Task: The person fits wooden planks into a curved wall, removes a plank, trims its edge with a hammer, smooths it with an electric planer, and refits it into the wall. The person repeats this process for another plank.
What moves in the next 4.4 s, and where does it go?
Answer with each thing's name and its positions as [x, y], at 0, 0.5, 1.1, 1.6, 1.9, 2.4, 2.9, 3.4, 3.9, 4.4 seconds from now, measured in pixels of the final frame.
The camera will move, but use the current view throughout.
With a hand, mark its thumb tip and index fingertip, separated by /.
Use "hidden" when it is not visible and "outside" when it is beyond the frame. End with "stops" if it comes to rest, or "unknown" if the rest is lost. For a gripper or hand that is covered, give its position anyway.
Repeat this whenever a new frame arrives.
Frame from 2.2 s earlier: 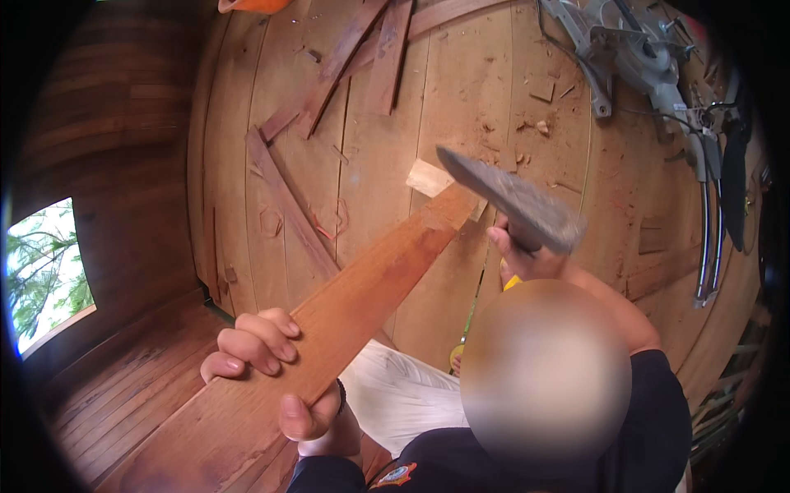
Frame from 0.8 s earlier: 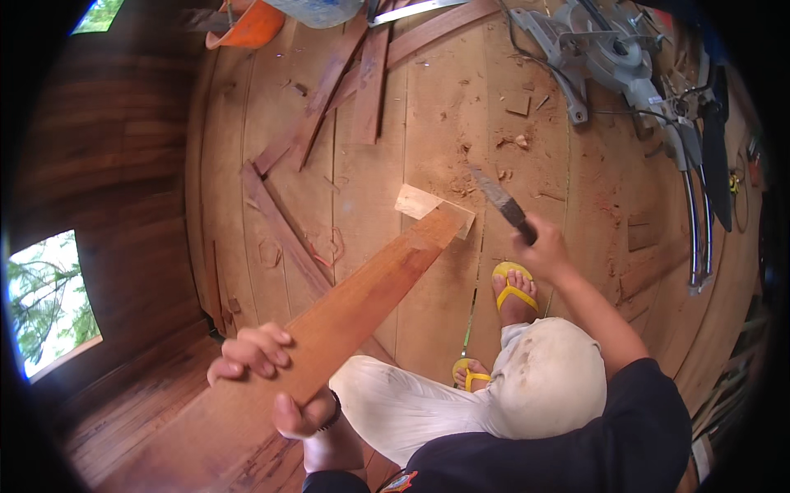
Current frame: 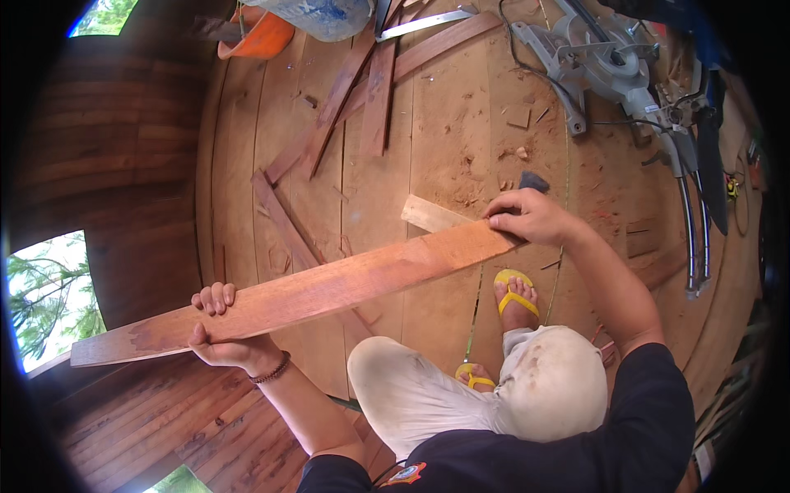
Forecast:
long reddish wooden plank: [309, 293] [54, 390] hidden hidden hidden hidden hidden hidden hidden hidden
right hand: [493, 219]/[490, 217] [576, 198]/[573, 219] unknown

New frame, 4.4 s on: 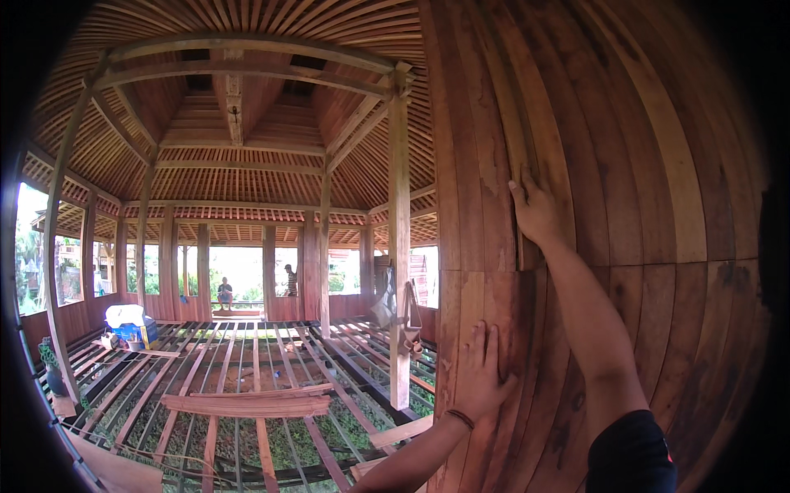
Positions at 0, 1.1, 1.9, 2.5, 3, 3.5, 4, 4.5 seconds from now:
long reddish wooden plank: [512, 129] [519, 127] [524, 129] [522, 127] [523, 140] [524, 151] [521, 155] [519, 141]
left hand: [514, 373]/[491, 325] [524, 373]/[502, 329] [534, 373]/[509, 331] [533, 373]/[511, 331] [526, 379]/[505, 334] [519, 381]/[501, 336] [519, 381]/[500, 337] [520, 359]/[500, 312]
right hand: [513, 182]/[525, 165] [523, 178]/[532, 164] [534, 176]/[537, 159] [538, 172]/[540, 159] [530, 179]/[534, 164] [527, 183]/[531, 167] stops

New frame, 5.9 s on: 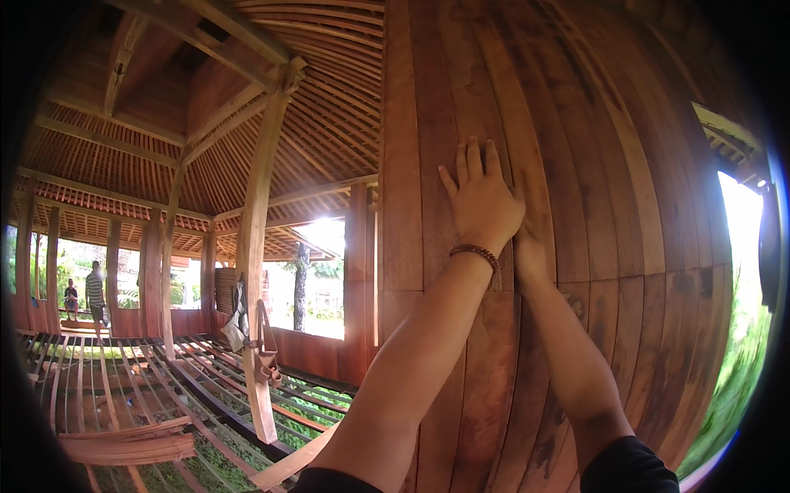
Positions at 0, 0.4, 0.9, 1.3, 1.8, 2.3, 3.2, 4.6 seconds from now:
long reddish wooden plank: [496, 136] [494, 135] [497, 131] [497, 132] [495, 137] [487, 137] [484, 142] [489, 157]
left hand: [512, 188]/[488, 143] [507, 190]/[485, 144] [511, 189]/[489, 142] [507, 188]/[485, 141] [505, 192]/[483, 143] [500, 192]/[475, 146] [472, 191]/[454, 146] [490, 186]/[470, 147]
right hand: [516, 214]/[512, 212] [514, 215]/[504, 208] [511, 218]/[500, 215] [514, 217]/[510, 214] [509, 219]/[501, 211] [496, 234]/[491, 220] [485, 235]/[485, 220] [502, 219]/[500, 203]

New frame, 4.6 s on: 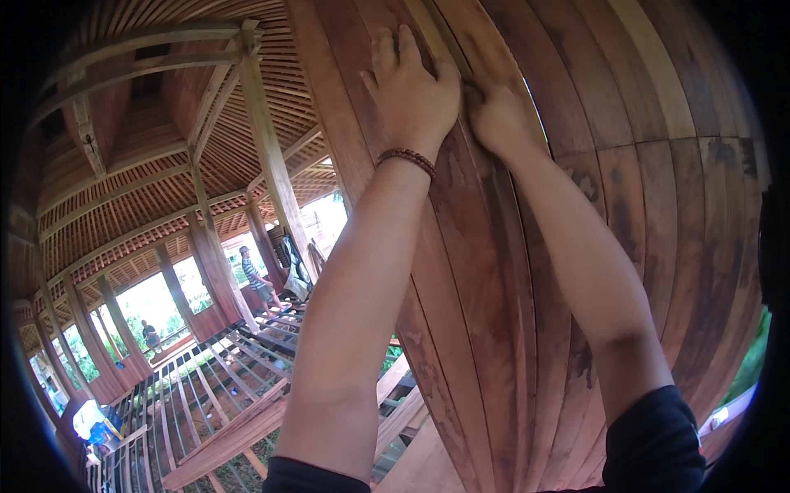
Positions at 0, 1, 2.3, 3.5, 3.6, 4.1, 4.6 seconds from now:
long reddish wooden plank: [426, 31] [447, 117] [444, 142] [445, 145] [443, 146] [446, 141] [473, 141]
left hand: [437, 62]/[398, 30] [455, 91]/[438, 85] [467, 109]/[438, 101] [465, 113]/[439, 101] [464, 113]/[438, 101] [470, 118]/[444, 106] [509, 118]/[480, 108]
right hand: [471, 93]/[468, 75] [487, 151]/[473, 132] [475, 182]/[478, 155] [470, 179]/[471, 164] [468, 181]/[468, 169] [476, 166]/[472, 162] [504, 158]/[500, 149]

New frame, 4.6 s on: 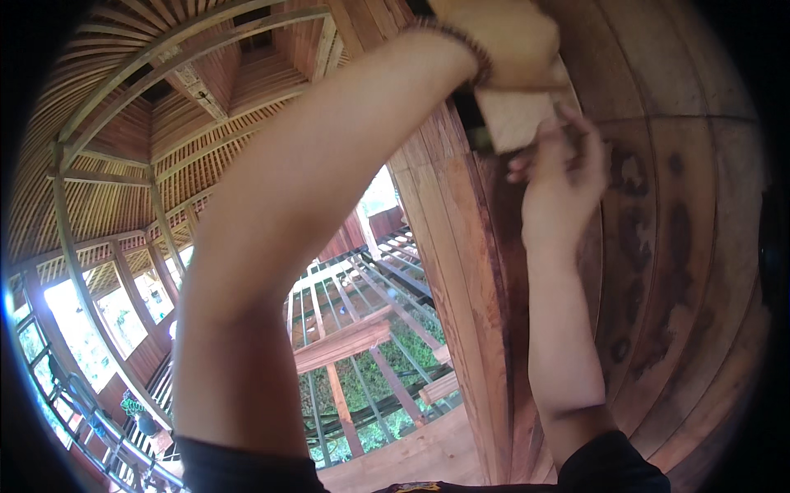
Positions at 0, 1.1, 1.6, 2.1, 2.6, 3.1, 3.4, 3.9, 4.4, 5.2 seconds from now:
long reddish wooden plank: [512, 105] [580, 93] hidden hidden hidden hidden hidden hidden hidden hidden
left hand: [558, 75]/[527, 64] outside outside unknown
right hand: [543, 127]/[547, 115] [574, 422]/[567, 412] outside unknown

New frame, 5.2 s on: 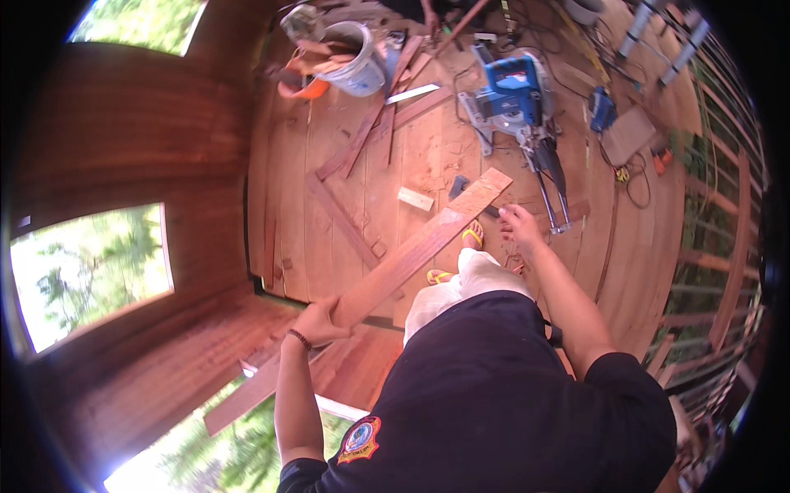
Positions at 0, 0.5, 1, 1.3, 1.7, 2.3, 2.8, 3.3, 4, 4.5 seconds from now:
long reddish wooden plank: [389, 274] [463, 244] [542, 206] [571, 223] [578, 219] [610, 218] [581, 193] [572, 170] [566, 165] [565, 168]
blue electric planer: [601, 108] [601, 108] [601, 108] [601, 108] [601, 108] [601, 108] [601, 109] [621, 120] [664, 157] [644, 156]
left hand: [352, 334]/[345, 302] [392, 295]/[403, 273] [526, 247]/[511, 231] [575, 251]/[555, 240] [585, 255]/[565, 252] [634, 267]/[618, 275] [607, 235]/[597, 241] [589, 213]/[577, 214] [581, 206]/[569, 205] [585, 214]/[571, 215]
right hand: [500, 211]/[499, 210] [553, 277]/[552, 270] [583, 357]/[582, 357] [639, 356]/[637, 355] [673, 302]/[671, 300] [672, 229]/[670, 225] [596, 115]/[599, 113] [618, 118]/[618, 117] [672, 168]/[668, 158] [647, 159]/[646, 154]

